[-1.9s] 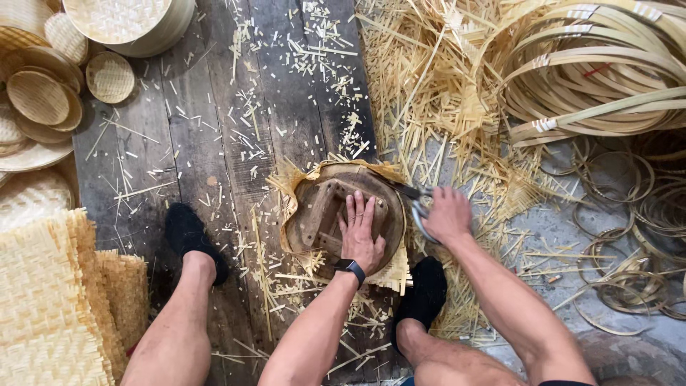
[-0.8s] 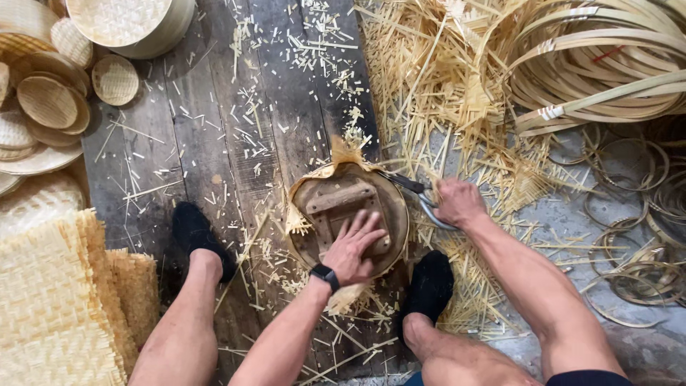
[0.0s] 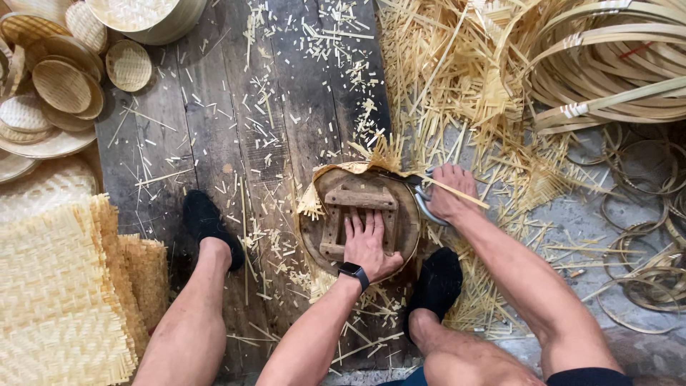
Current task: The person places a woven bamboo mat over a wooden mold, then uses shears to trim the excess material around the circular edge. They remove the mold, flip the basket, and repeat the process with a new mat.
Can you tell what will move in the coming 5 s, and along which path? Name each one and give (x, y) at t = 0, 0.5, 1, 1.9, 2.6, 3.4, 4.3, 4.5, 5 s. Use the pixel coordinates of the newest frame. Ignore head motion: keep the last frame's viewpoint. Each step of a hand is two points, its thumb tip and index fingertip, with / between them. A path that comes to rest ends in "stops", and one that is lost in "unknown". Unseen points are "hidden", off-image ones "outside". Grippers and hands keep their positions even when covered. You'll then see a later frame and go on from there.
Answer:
metal shears: (420, 190) (410, 185) (402, 183) (418, 193) (435, 207) (412, 192) hidden hidden (419, 186)
woven bamboo offcut: hidden hidden hidden hidden (325, 166) (372, 155) (409, 187) (420, 199) (326, 184)
left hand: (398, 256)/(374, 211) (389, 271)/(375, 220) (373, 280)/(376, 229) (391, 254)/(369, 205) (376, 263)/(366, 214) (393, 245)/(361, 205) (372, 274)/(372, 222) (361, 275)/(372, 224) (347, 264)/(371, 237)
right hand: (435, 193)/(439, 183) (423, 192)/(436, 184) (421, 184)/(428, 175) (421, 196)/(438, 185) (438, 202)/(447, 201) (427, 190)/(430, 185) (434, 195)/(436, 183) (445, 199)/(446, 192) (435, 191)/(442, 193)

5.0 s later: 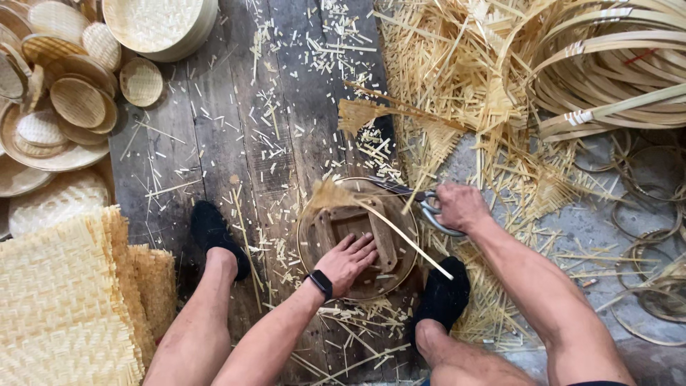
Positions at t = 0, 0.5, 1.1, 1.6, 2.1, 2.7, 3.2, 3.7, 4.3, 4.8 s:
metal shears: (420, 198) (418, 201) (428, 204) (474, 176) (467, 166) (465, 86) (468, 180) stops
round wooden mold: (358, 238) (360, 237) (358, 237) (354, 239) (354, 239) (354, 239) (354, 223) (345, 236) stops
shallow woven bamboo basket: (358, 238) (360, 238) (357, 238) (355, 239) (355, 239) (355, 239) (354, 223) (345, 236) stops
woven bamboo offcut: (330, 196) (332, 175) (332, 175) (348, 162) (411, 64) hidden hidden hidden hidden hidden
left hand: (351, 276)/(375, 249) (350, 283)/(375, 250) (363, 275)/(374, 249) (337, 163)/(330, 160) (400, 46)/(384, 46) (366, 153)/(364, 145) (377, 158)/(369, 154) (376, 173)/(364, 169) (308, 189)/(306, 190) (297, 230)/(299, 233)
right hand: (439, 202)/(447, 204) (427, 212)/(446, 202) (444, 209)/(452, 212) (474, 187)/(475, 194) (458, 172)/(462, 168) (457, 84)/(455, 95) (440, 204)/(446, 197) (398, 209)/(402, 207) (412, 195)/(421, 189) (483, 144)/(475, 142)

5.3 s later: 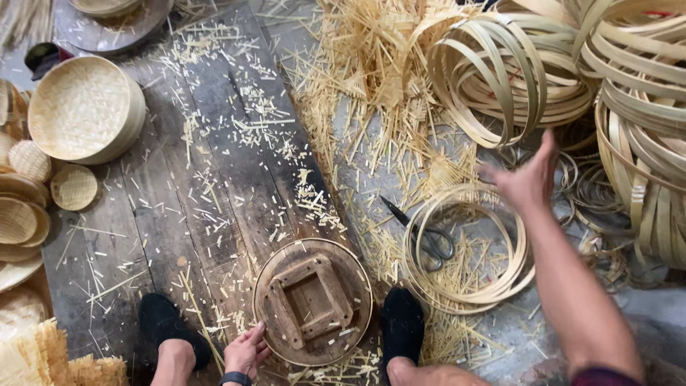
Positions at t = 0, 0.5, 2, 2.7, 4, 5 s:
round wooden mold: (313, 301) (314, 296) (325, 263) (333, 266) (332, 281) hidden
shallow woven bamboo basket: (313, 301) (313, 298) (316, 273) (260, 309) (18, 216) (18, 216)
square woven bamboo mat: outside outside outside outside outside (233, 298)
bundle of wide bamboo hoops: (488, 80) (437, 151) (533, 286) stops
left hand: (260, 321)/(263, 325) (261, 325)/(267, 332) (325, 330)/(319, 331) (258, 328)/(257, 301) (12, 363)/outside (263, 352)/(264, 356)
right hand: (477, 169)/(552, 131) (460, 212)/(472, 196) (376, 275)/(379, 272) (327, 282)/(318, 269) (385, 278)/(362, 266) (367, 275)/(348, 283)

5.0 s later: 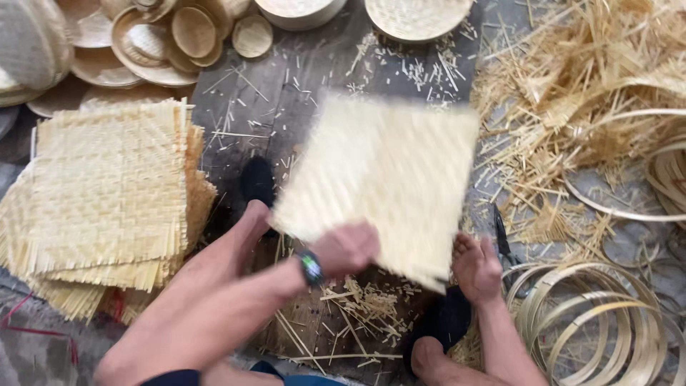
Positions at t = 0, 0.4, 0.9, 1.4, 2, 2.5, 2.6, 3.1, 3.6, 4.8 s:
square woven bamboo mat: (381, 184) (397, 221) (400, 219) (422, 212) (386, 208) (387, 203) (387, 202) (408, 204) stops
single bamboo hoop: (632, 166) (632, 166) (632, 166) (632, 166) (632, 166) (632, 166) (632, 166) (607, 140) (433, 233) (473, 296)
left hand: (373, 239)/(367, 243) (341, 213)/(328, 204) (345, 220)/(338, 218) (398, 247)/(397, 249) (352, 218)/(334, 186) (389, 241)/(376, 199) (387, 240)/(373, 199) (424, 207)/(400, 161) (364, 171)/(386, 187) (410, 174)/(415, 226)
right hand: (478, 236)/(450, 234) (452, 237)/(454, 236) (402, 246)/(411, 214) (399, 248)/(404, 216) (389, 242)/(393, 213) (594, 172)/(630, 156) (649, 154)/outside (673, 121)/(672, 110) (543, 298)/(567, 305) (431, 213)/(451, 220)

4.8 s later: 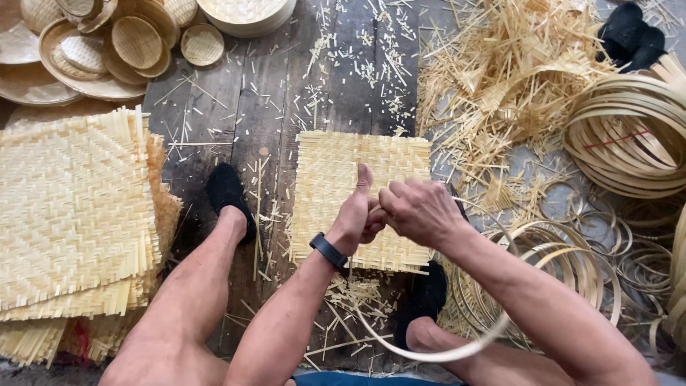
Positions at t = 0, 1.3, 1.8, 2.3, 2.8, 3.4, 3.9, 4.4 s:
single bamboo hoop: (431, 277) (393, 236) (376, 194) (364, 201) (360, 209) (358, 212) (357, 213) (356, 207)
left hand: (360, 166)/(370, 215) (352, 164)/(337, 178) (295, 159)/(305, 179) (305, 186)/(301, 182) (304, 211)/(299, 204) (302, 216)/(297, 212) (303, 217)/(298, 213) (303, 209)/(297, 205)
right hand: (383, 202)/(401, 206) (450, 171)/(435, 175) (461, 166)/(443, 178) (424, 198)/(428, 185) (415, 206)/(421, 199) (411, 211)/(416, 206) (410, 213)/(416, 210) (375, 213)/(388, 194)

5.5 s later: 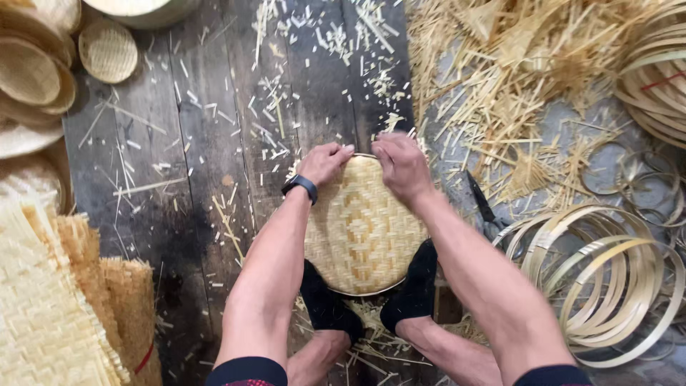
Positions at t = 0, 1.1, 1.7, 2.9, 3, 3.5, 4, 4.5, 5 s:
metal shears: (486, 211) (486, 211) (486, 211) (486, 211) (486, 211) (486, 211) (484, 211) (467, 247) (447, 256)
round wooden mold: hidden hidden hidden (371, 234) (375, 240) (377, 250) (373, 235) (376, 229) (375, 234)
square woven bamboo mat: (362, 223) (356, 200) (349, 219) (370, 232) (374, 238) (375, 249) (374, 234) (375, 230) (374, 236)
single bamboo hoop: (362, 225) (356, 204) (349, 222) (370, 234) (374, 240) (375, 250) (373, 235) (374, 229) (373, 235)
left hand: (352, 147)/(344, 161) (267, 179)/(273, 186) (277, 200)/(276, 201) (360, 240)/(329, 215) (354, 245)/(334, 215) (379, 240)/(346, 217) (403, 260)/(396, 211) (400, 261)/(408, 215) (406, 262)/(408, 217)
right hand: (379, 140)/(381, 141) (454, 171)/(455, 183) (419, 247)/(422, 241) (375, 221)/(368, 182) (378, 227)/(372, 189) (478, 212)/(472, 210) (486, 238)/(505, 217) (466, 255)/(475, 254) (448, 268)/(464, 267)

